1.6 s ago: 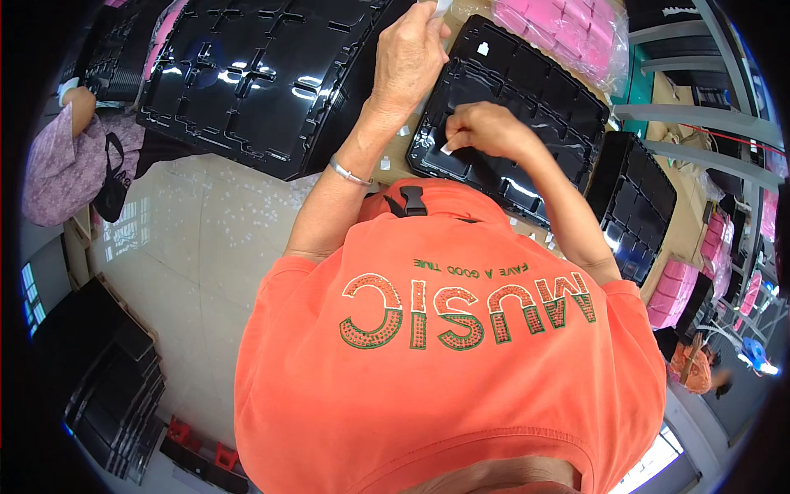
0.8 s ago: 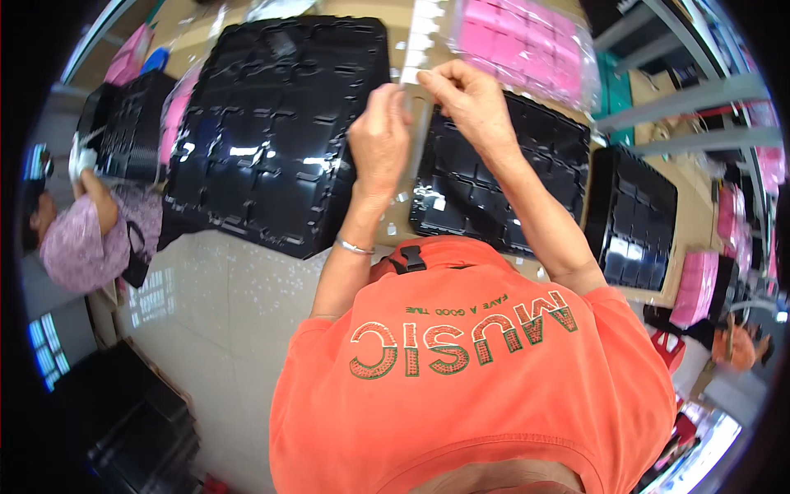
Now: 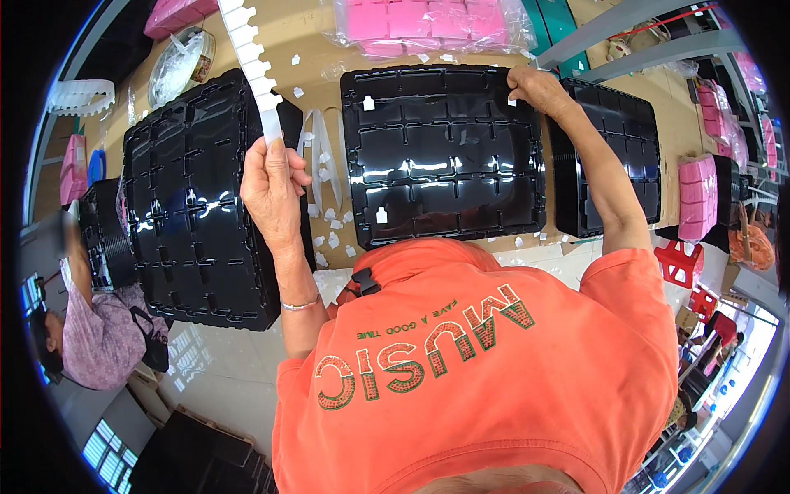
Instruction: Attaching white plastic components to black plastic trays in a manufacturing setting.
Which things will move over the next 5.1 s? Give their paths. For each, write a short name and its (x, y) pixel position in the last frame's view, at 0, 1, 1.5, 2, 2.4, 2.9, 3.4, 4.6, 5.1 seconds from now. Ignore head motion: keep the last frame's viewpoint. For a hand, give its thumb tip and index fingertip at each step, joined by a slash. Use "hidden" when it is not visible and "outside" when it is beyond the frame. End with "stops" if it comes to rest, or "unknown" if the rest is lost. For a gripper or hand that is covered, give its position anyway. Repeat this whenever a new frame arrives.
white strip of adhesive tabs: (251, 59) (265, 65) (267, 73) (271, 82) (263, 39) hidden hidden outside outside
small white adhesive tab: hidden (461, 151) (521, 197) stops
right hand: (511, 92)/(516, 87) (480, 138)/(475, 139) (526, 189)/(527, 186) (503, 173)/(504, 167) (299, 152)/(279, 151) (311, 27)/(287, 34) (446, 9)/(425, 1) (510, 98)/(512, 90) (516, 98)/(515, 93)

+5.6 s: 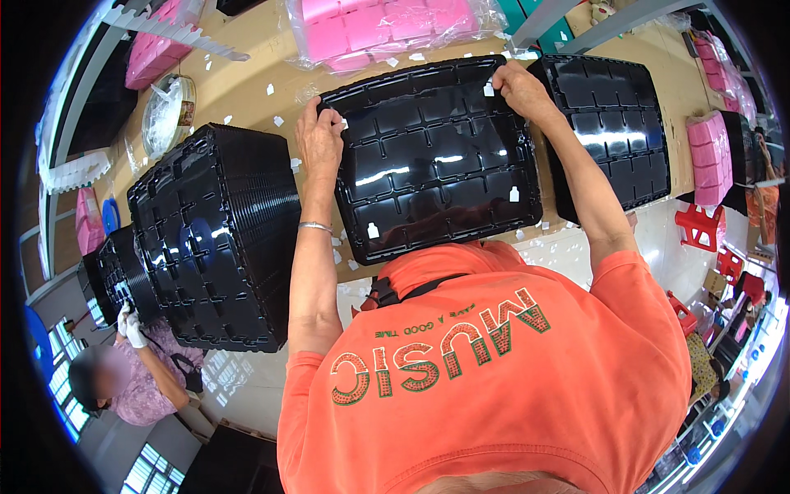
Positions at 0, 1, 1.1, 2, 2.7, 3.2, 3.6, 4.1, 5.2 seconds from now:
left hand: (338, 124)/(338, 115) (333, 120)/(336, 115) (334, 132)/(335, 126) (375, 228)/(369, 217) (371, 223)/(370, 217) stops
right hand: (502, 87)/(493, 82) (551, 260)/(543, 255) (537, 258)/(529, 253) (520, 191)/(520, 181) (529, 186)/(522, 179) (521, 184)/(520, 179) (520, 187)/(521, 181) (530, 197)/(530, 198) (509, 232)/(508, 230)

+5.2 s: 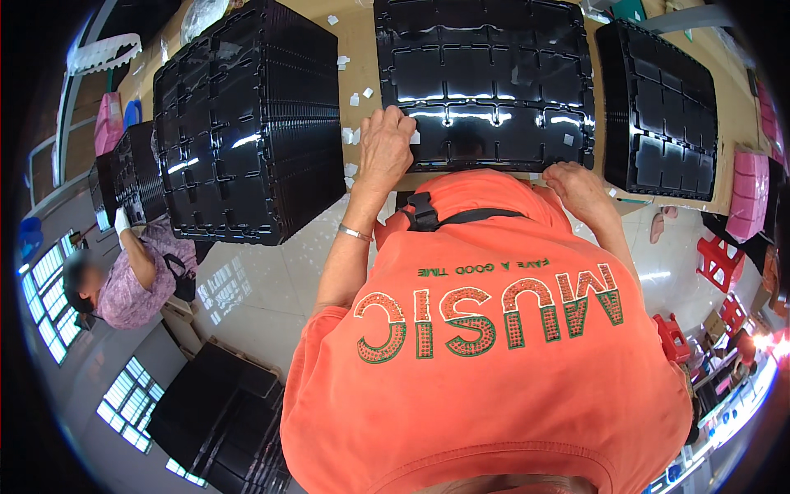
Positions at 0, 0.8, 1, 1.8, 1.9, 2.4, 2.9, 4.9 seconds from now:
pink slotted foam sheet: hidden hidden hidden outside outside outside outside (488, 81)
left hand: (410, 131)/(410, 126) (401, 161)/(407, 154) (367, 220)/(369, 210) outside outside outside outside (408, 156)/(415, 149)
right hand: (553, 179)/(552, 178) (549, 176)/(550, 175) (556, 172)/(556, 170) outside outside outside outside (565, 158)/(563, 152)

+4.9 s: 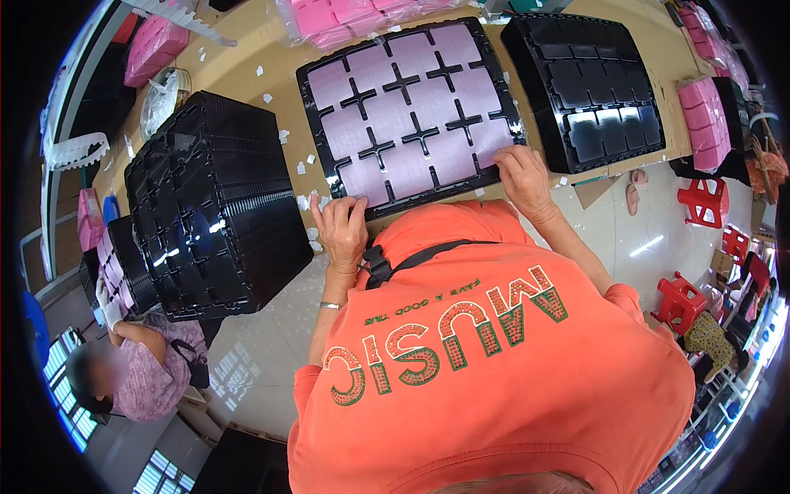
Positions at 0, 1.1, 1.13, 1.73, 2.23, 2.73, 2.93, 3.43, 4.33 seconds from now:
black plastic tray: (411, 117) (411, 117) (411, 117) (411, 117) (411, 117) (411, 117) (411, 117) (413, 121) (629, 99)
left hand: (359, 208)/(363, 200) (377, 217)/(361, 204) (378, 218)/(362, 204) (373, 202)/(356, 191) (352, 104)/(329, 92) (353, 107)/(333, 96) (360, 107)/(340, 95) (321, 123)/(316, 124) (530, 82)/(542, 74)

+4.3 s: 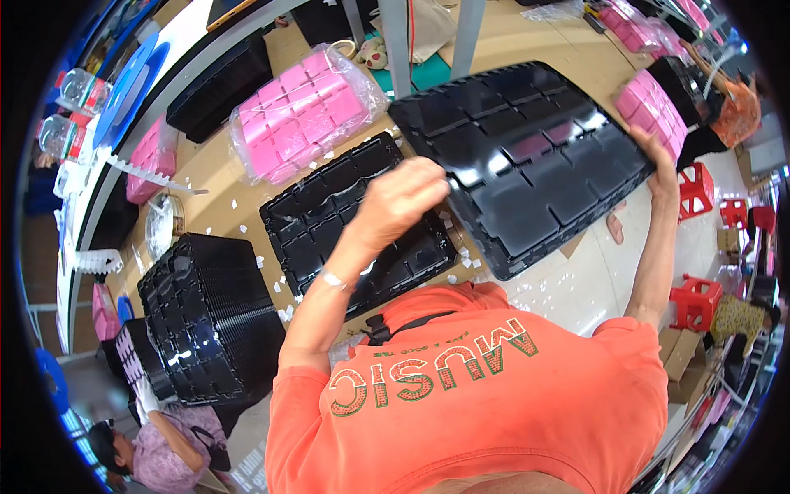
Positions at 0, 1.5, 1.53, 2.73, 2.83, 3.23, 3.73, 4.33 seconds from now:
black plastic tray: (525, 163) (501, 147) stops
white strip of adhesive tabs: (151, 177) (151, 177) (151, 177) (193, 216) (194, 220) (196, 215) (200, 196) (191, 194)
small white adhesive tab: hidden hidden hidden (274, 215) (287, 216) (295, 216) (286, 221) (286, 221)
left hand: (423, 188)/(429, 179) (208, 182)/(187, 177) (213, 182)/(192, 174) (225, 238)/(223, 227) (224, 240)/(222, 228) (223, 228)/(225, 224) (238, 234)/(241, 231) (222, 222)/(222, 217)
right hand: (658, 135)/(636, 128) (488, 93)/(483, 85) (461, 93)/(456, 86) (283, 199)/(288, 196) (294, 203)/(297, 198) (300, 206)/(301, 198) (216, 199)/(227, 193) (208, 207)/(220, 201)

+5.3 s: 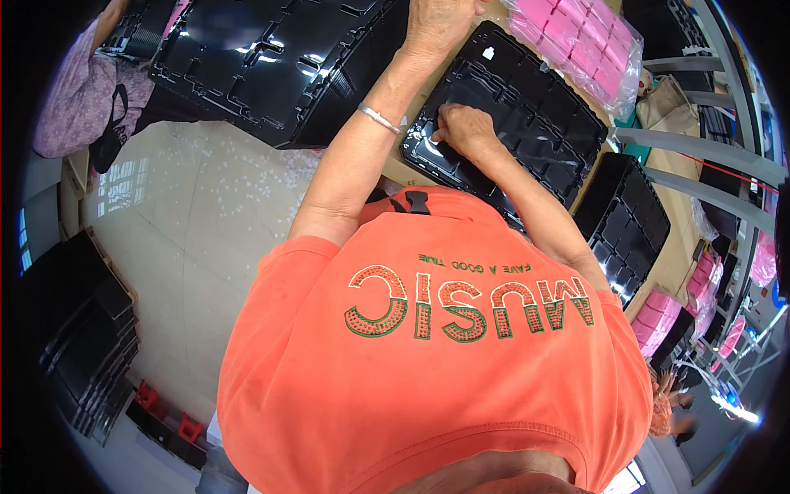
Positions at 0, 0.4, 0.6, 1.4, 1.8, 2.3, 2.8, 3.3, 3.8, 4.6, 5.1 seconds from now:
small white adhesive tab: hidden hidden hidden hidden hidden outside outside (547, 207) stops
left hand: outside outside outside outside outside outside outside (411, 86)/(404, 68) (419, 120)/(417, 92) (422, 131)/(428, 122) (419, 128)/(426, 119)
right hand: (435, 137)/(448, 129) outside outside (581, 135)/(585, 134) (572, 125)/(576, 119) outside outside/(564, 0) (549, 207)/(551, 204) (541, 200)/(551, 194) (553, 211)/(549, 200) (552, 207)/(551, 203)

